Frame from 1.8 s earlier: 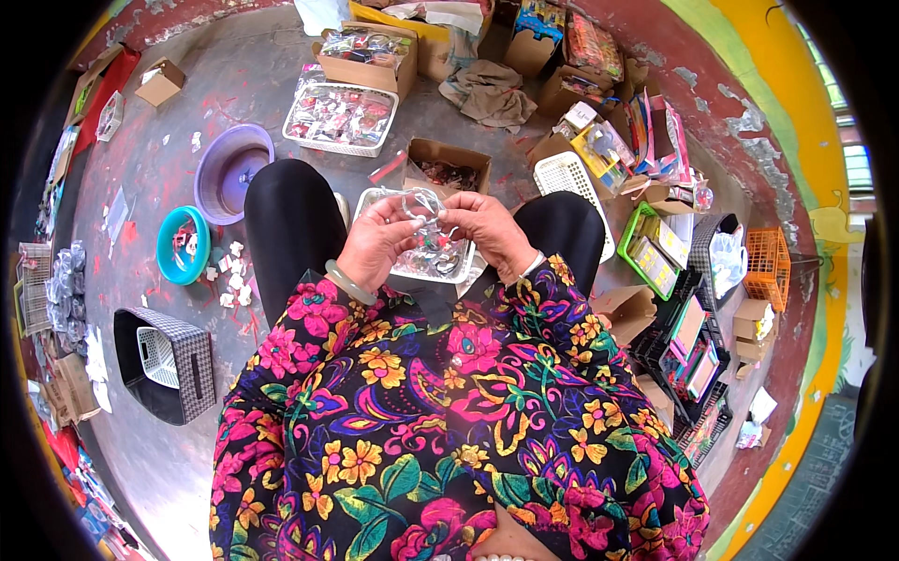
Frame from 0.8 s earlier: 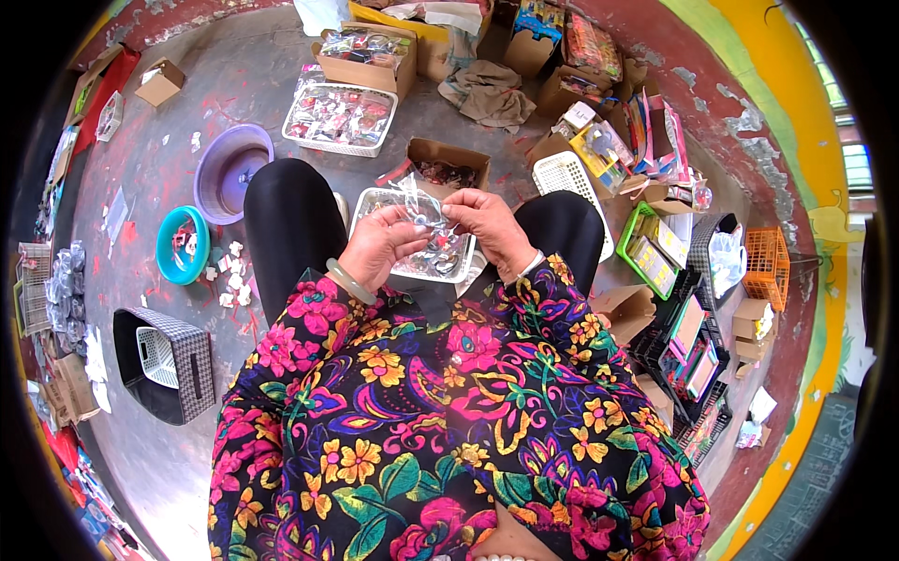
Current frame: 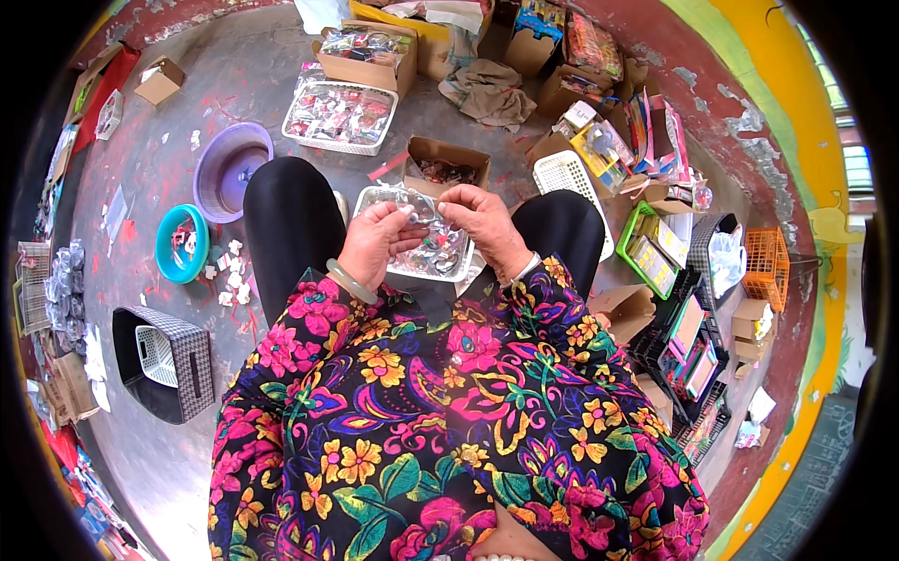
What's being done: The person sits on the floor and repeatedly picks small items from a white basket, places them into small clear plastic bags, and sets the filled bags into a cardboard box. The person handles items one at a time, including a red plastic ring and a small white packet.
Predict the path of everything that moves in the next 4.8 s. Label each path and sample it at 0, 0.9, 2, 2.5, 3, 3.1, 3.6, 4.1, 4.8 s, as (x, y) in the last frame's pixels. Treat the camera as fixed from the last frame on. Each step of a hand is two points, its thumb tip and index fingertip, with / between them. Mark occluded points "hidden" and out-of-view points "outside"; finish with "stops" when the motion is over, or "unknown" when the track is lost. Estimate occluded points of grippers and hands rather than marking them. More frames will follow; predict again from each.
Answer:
clear plastic bag with silver bangle: (419, 210) (425, 223) (433, 224) (434, 231) (433, 234) (433, 234) (438, 230) (438, 230) (431, 230)
thin red plastic strip: (389, 165) (407, 184) (426, 199) (426, 206) (424, 204) (424, 205) (433, 202) (429, 206) (424, 204)
left hand: (407, 210)/(416, 211) (403, 203)/(413, 213) (418, 214)/(430, 214) (420, 223)/(434, 218) (422, 225)/(436, 212) (424, 227)/(437, 213) (420, 225)/(428, 219) (415, 221)/(425, 215) (409, 214)/(423, 210)
right hand: (442, 208)/(438, 206) (441, 208)/(438, 210) (444, 204)/(438, 206) (440, 216)/(431, 201) (446, 221)/(435, 212) (449, 225)/(436, 216) (455, 207)/(447, 183) (445, 205)/(440, 206) (446, 212)/(442, 200)

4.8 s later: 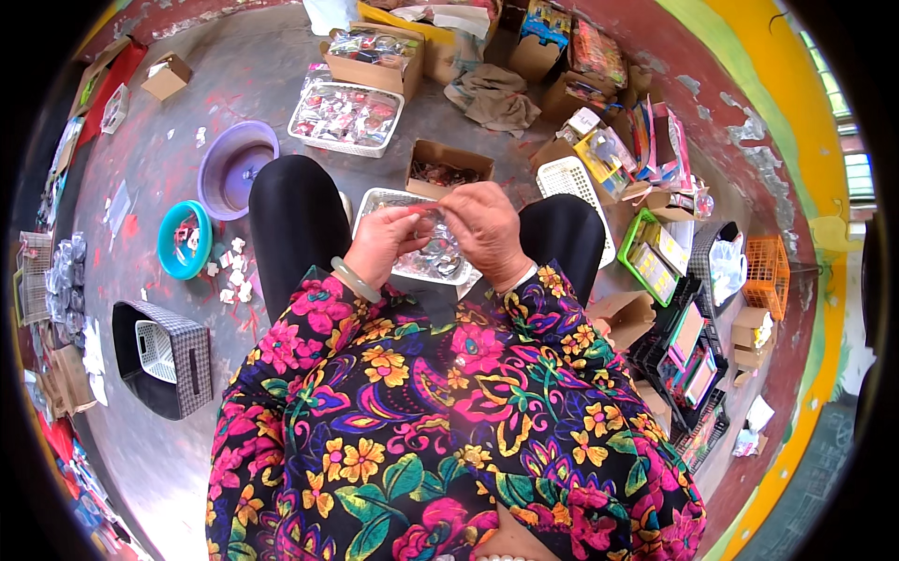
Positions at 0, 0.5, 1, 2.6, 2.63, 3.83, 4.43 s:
clear plastic bag with silver bangle: (435, 231) (425, 238) (426, 240) (434, 244) (434, 244) (419, 232) (416, 232)
left hand: (414, 215)/(427, 212) (427, 232)/(440, 226) (429, 235)/(439, 228) (432, 234)/(439, 228) (432, 233)/(439, 227) (405, 215)/(417, 215) (404, 214)/(415, 216)
right hand: (451, 214)/(448, 202) (432, 232)/(432, 225) (431, 231)/(435, 224) (439, 223)/(442, 220) (440, 221)/(444, 218) (586, 325)/(585, 320) (571, 337)/(579, 327)

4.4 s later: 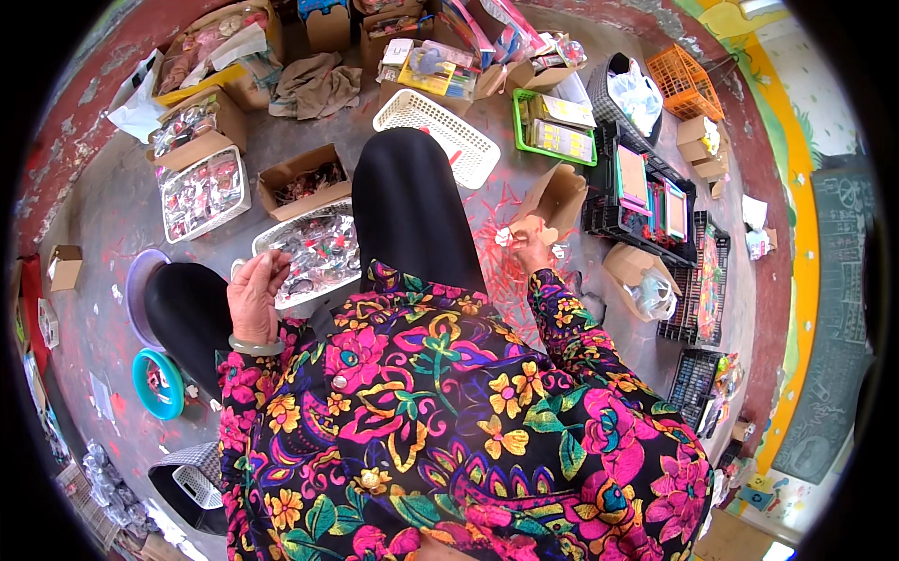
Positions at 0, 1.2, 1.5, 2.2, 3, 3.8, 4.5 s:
clear plastic bag with silver bangle: (284, 265) (283, 267) (284, 268) (284, 270) (291, 266) (303, 256) (302, 258)
right hand: (512, 247)/(514, 233) (516, 234)/(506, 223) (514, 247)/(503, 226) (534, 235)/(521, 240) (465, 135)/(455, 140) (303, 237)/(300, 237) (313, 236)/(299, 237)

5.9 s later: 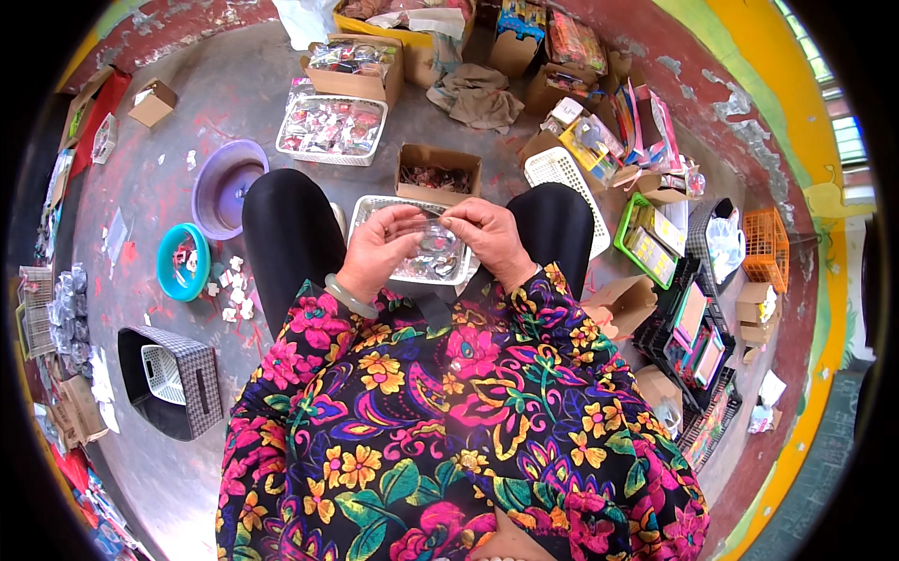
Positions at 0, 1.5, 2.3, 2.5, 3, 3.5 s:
clear plastic bag with silver bangle: (433, 236) (442, 237) (430, 232) (423, 234) (414, 223) (425, 217)
left hand: (419, 234)/(421, 219) (425, 245)/(428, 243) (412, 228)/(419, 226) (407, 223)/(415, 227) (389, 211)/(399, 217) (390, 210)/(404, 214)
right hand: (445, 226)/(444, 222) (468, 200)/(460, 207) (443, 227)/(441, 234) (437, 238)/(439, 243) (439, 232)/(437, 244) (453, 220)/(447, 224)

